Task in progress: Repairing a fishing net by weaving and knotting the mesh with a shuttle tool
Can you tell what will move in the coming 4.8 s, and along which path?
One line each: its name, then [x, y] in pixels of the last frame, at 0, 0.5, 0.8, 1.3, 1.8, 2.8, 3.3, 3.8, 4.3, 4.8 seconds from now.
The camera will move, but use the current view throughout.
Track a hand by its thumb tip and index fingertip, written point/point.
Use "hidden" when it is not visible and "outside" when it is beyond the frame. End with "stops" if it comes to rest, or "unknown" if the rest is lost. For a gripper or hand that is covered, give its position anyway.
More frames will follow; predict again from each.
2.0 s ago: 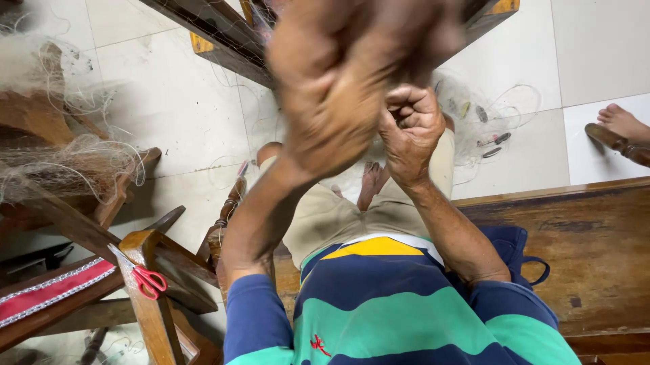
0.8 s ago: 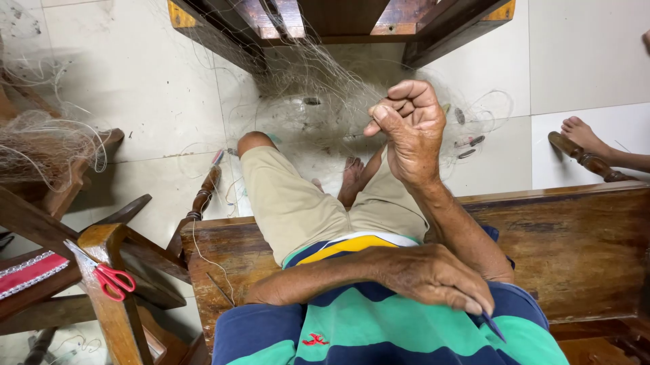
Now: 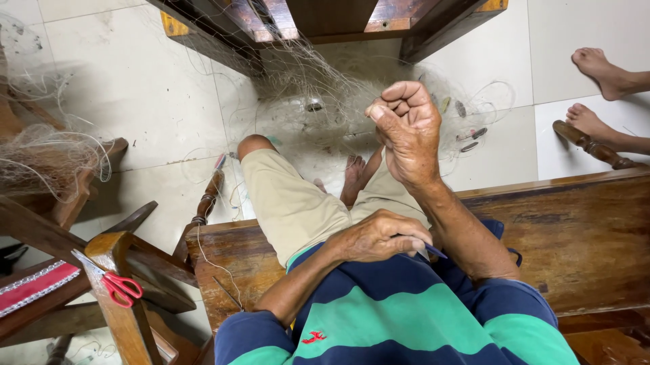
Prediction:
blue netting shuttle: [434, 250] [331, 187] [361, 197] [388, 226] [414, 256] [406, 239] [316, 155] [353, 120] [360, 70] [413, 59]
clear nylon fishing net with sinkers: [330, 89] [341, 88] [339, 90] [340, 90] [340, 91] [340, 95] [329, 101] [346, 101] [367, 103] [364, 120]
left hand: [422, 243]/[433, 246] [328, 190]/[340, 185] [357, 202]/[368, 199] [381, 228]/[390, 227] [407, 254]/[416, 255] [397, 238]/[407, 235] [307, 163]/[316, 148] [309, 98]/[327, 110] [348, 74]/[333, 52] [384, 39]/[384, 51]
right hand: [372, 104]/[388, 91] [383, 101]/[400, 90] [385, 102]/[401, 91] [382, 108]/[397, 97] [380, 113]/[395, 102] [380, 120]/[393, 106] [361, 129]/[379, 117] [381, 133]/[400, 119] [385, 131]/[409, 117] [381, 144]/[399, 137]

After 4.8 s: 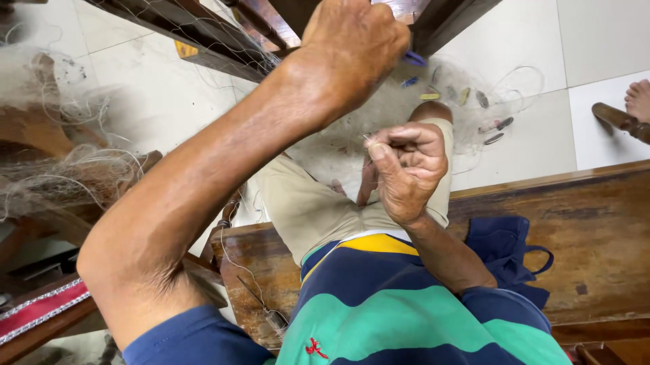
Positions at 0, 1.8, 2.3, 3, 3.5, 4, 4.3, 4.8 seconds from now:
blue netting shuttle: [412, 58] hidden hidden hidden [300, 223] [315, 219] [321, 234] [253, 278]
clear nylon fishing net with sinkers: [361, 124] [361, 13] [355, 54] [337, 66] [335, 65] [339, 61] [343, 60] [344, 57]
right hand: [378, 145]/[398, 138] [358, 58]/[376, 52] [354, 91]/[369, 89] [371, 89]/[399, 83] [378, 82]/[403, 72] stops

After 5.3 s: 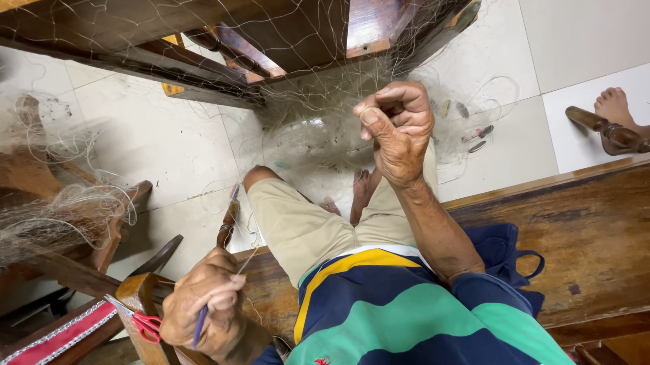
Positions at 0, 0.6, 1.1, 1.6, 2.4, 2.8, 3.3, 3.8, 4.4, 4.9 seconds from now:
blue netting shuttle: [200, 322] [296, 316] [362, 269] [371, 275] [374, 279] [364, 286] [355, 287] stops
clear nylon fishing net with sinkers: [330, 97] [319, 100] [313, 105] [313, 103] [316, 101] [314, 99] [316, 97] [320, 95] [310, 102] [301, 101]
left hand: [225, 300]/[235, 281] [308, 307]/[320, 296] [363, 266]/[366, 263] [372, 269]/[378, 267] [377, 272]/[381, 271] [368, 280]/[376, 277] [358, 282]/[371, 277] [358, 284]/[371, 277] [357, 287]/[370, 280] [356, 284]/[368, 282]
right hand: [367, 111]/[383, 98] [353, 115]/[371, 98] [344, 128]/[359, 111] [357, 125]/[364, 108] [360, 119]/[369, 102] [353, 96]/[361, 89] [355, 87]/[360, 73] [371, 98]/[371, 87] [349, 121]/[340, 93] [339, 118]/[321, 109]

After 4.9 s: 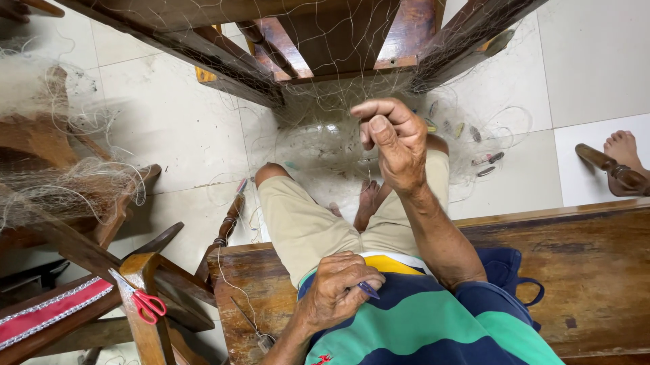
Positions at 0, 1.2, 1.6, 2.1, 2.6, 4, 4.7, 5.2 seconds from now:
blue netting shuttle: [368, 289] [362, 282] [214, 192] [433, 101] hidden [453, 143] [486, 311] [440, 297]
clear nylon fishing net with sinkers: [340, 101] [343, 104] [354, 104] [385, 143] [387, 151] [386, 157] [364, 102] [363, 103]
left hand: [372, 284]/[381, 285] [370, 277]/[375, 276] [227, 198]/[227, 186] [406, 82]/[405, 82] [424, 65]/[408, 84] [424, 88]/[438, 109] [474, 278]/[487, 288] [435, 294]/[448, 286]
right hand: [375, 121]/[357, 111] [376, 126]/[373, 127] [392, 122]/[390, 124] [416, 124]/[413, 129] [417, 128]/[419, 132] [412, 130]/[414, 130] [405, 124]/[400, 126] [398, 118]/[394, 119]

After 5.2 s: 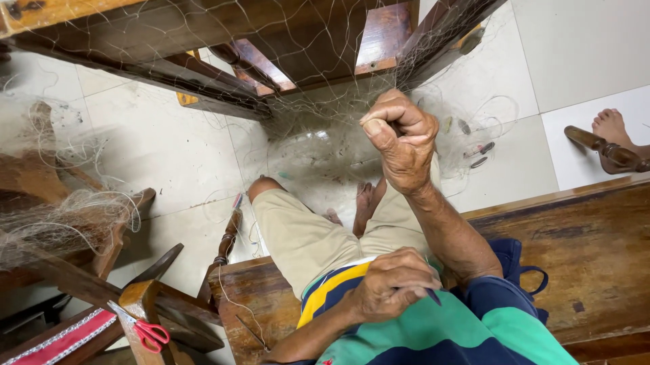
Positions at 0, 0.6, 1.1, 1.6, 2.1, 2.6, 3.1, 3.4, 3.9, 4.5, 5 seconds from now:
blue netting shuttle: [432, 295] [388, 274] [376, 277] [356, 261] [339, 248] [322, 237] [317, 231] [237, 191] [362, 128] [345, 153] [356, 151]
clear nylon fishing net with sinkers: [333, 109] [329, 106] [324, 107] [321, 110] [323, 109] [325, 110] [333, 107] [331, 110] [341, 93] [335, 114] [332, 115]
left hand: [426, 292]/[439, 283] [408, 278]/[420, 274] [397, 280]/[407, 279] [377, 264]/[383, 262] [335, 245]/[345, 243] [316, 231]/[322, 228] [310, 226]/[314, 223] [241, 194]/[250, 191] [369, 130]/[372, 123] [379, 158]/[364, 138] [385, 146]/[369, 134]
right hand: [369, 122]/[366, 123] [365, 120]/[362, 120] [358, 122]/[355, 124] [356, 125]/[354, 124] [357, 123]/[353, 125] [360, 118]/[355, 119] [365, 120]/[360, 121] [373, 116]/[368, 116] [375, 119]/[371, 118] [370, 121]/[367, 118] [365, 129]/[365, 120]

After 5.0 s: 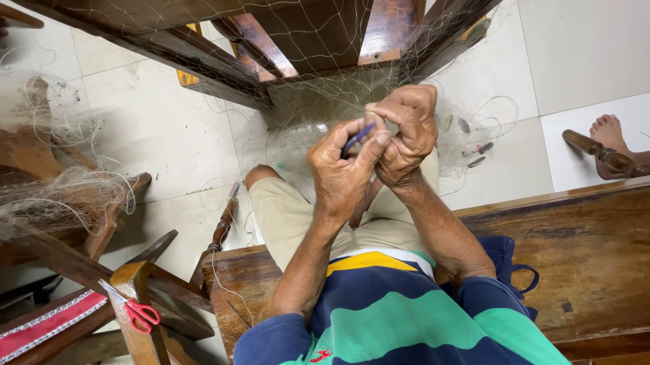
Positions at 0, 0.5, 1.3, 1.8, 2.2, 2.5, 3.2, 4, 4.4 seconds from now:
blue netting shuttle: [356, 138] [351, 161] [351, 183] [352, 178] [351, 183] [349, 183] [343, 189] [344, 199] [339, 189]
left hand: [386, 134]/[371, 121] [365, 145]/[367, 151] [362, 158]/[365, 158] [361, 155]/[365, 155] [361, 161]/[364, 161] [358, 161]/[361, 162] [352, 167]/[357, 166] [349, 175]/[353, 171] [345, 167]/[349, 164]
right hand: [367, 115]/[367, 107] [375, 104]/[372, 103] [362, 111]/[358, 111] [371, 113]/[357, 111] [376, 100]/[361, 102] [368, 104]/[360, 106] [371, 100]/[367, 106] [368, 100]/[365, 107] [394, 105]/[387, 99]

